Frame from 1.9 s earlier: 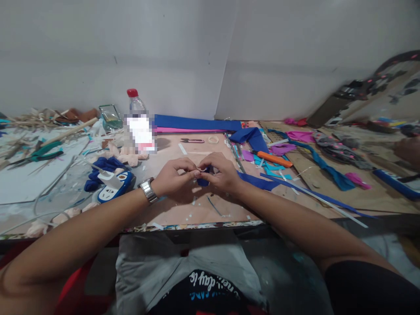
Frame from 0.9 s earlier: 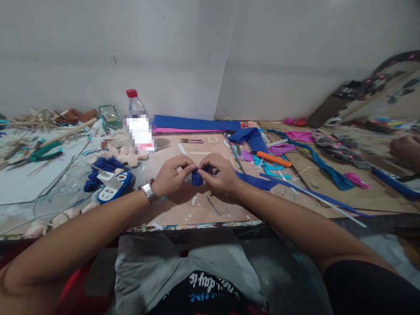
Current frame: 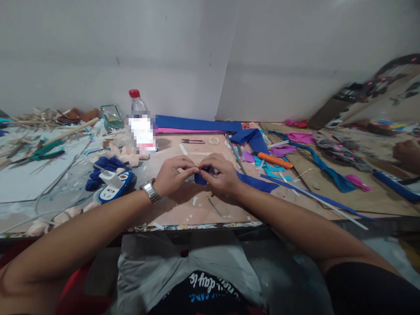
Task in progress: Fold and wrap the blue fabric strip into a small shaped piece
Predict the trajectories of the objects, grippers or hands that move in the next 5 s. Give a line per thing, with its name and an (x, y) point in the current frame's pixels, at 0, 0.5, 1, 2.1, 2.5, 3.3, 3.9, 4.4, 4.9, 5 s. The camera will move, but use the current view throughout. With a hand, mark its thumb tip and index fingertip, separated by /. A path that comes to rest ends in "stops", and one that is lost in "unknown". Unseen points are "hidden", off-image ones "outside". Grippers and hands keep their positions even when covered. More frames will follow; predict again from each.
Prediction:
right hand: (199, 171)/(198, 170) (200, 169)/(200, 170) (201, 169)/(203, 169) (203, 167)/(205, 167) (200, 168)/(203, 168) (197, 172)/(202, 171) (197, 173)/(201, 170) stops

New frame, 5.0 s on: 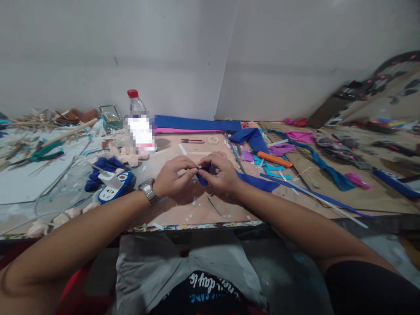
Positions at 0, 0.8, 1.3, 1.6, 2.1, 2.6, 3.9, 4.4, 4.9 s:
small folded blue fabric piece: (202, 178) (200, 171) (200, 167) (200, 168) (202, 169) (204, 167) (201, 168) (198, 175) (200, 176)
left hand: (198, 169)/(199, 172) (202, 177)/(198, 175) (197, 175)/(192, 178) (193, 169)/(195, 172) (196, 172)/(197, 175) (203, 176)/(198, 177) (199, 174)/(198, 175) (198, 168)/(198, 167) (200, 168)/(198, 169)
right hand: (197, 171)/(200, 167) (199, 169)/(202, 168) (204, 163)/(204, 164) (206, 162)/(205, 163) (208, 162)/(206, 162) (210, 161)/(207, 162) (203, 164)/(205, 166) (197, 169)/(201, 169) (197, 170)/(201, 168)

